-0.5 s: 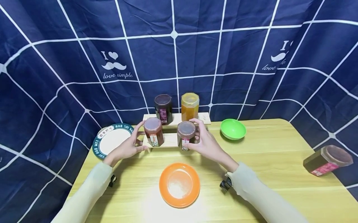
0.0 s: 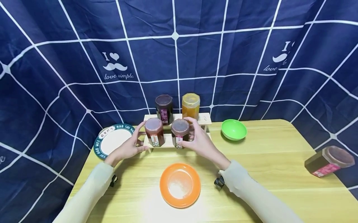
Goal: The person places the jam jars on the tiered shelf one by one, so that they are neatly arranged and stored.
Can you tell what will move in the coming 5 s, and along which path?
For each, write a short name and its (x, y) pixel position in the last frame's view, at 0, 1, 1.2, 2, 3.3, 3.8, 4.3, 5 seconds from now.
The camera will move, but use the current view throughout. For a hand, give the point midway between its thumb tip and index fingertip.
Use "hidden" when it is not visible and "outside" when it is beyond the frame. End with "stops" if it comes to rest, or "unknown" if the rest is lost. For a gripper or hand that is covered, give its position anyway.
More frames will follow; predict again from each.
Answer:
right hand: (186, 130) (185, 128) (185, 128) (196, 130) (276, 128) (318, 136) (354, 146) (348, 157)

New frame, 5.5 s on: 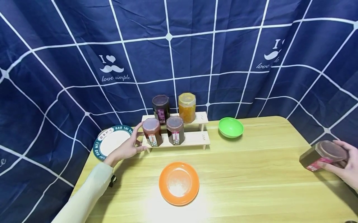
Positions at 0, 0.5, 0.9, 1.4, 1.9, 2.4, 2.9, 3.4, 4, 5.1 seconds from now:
dark jam jar with pink label: (322, 156) (313, 159) (298, 160) (280, 162) (260, 161) (241, 152) (225, 140) (212, 133) (205, 130) hidden
right hand: (336, 154) (325, 158) (310, 157) (291, 157) (269, 156) (248, 147) (231, 137) (217, 130) (211, 126) unknown

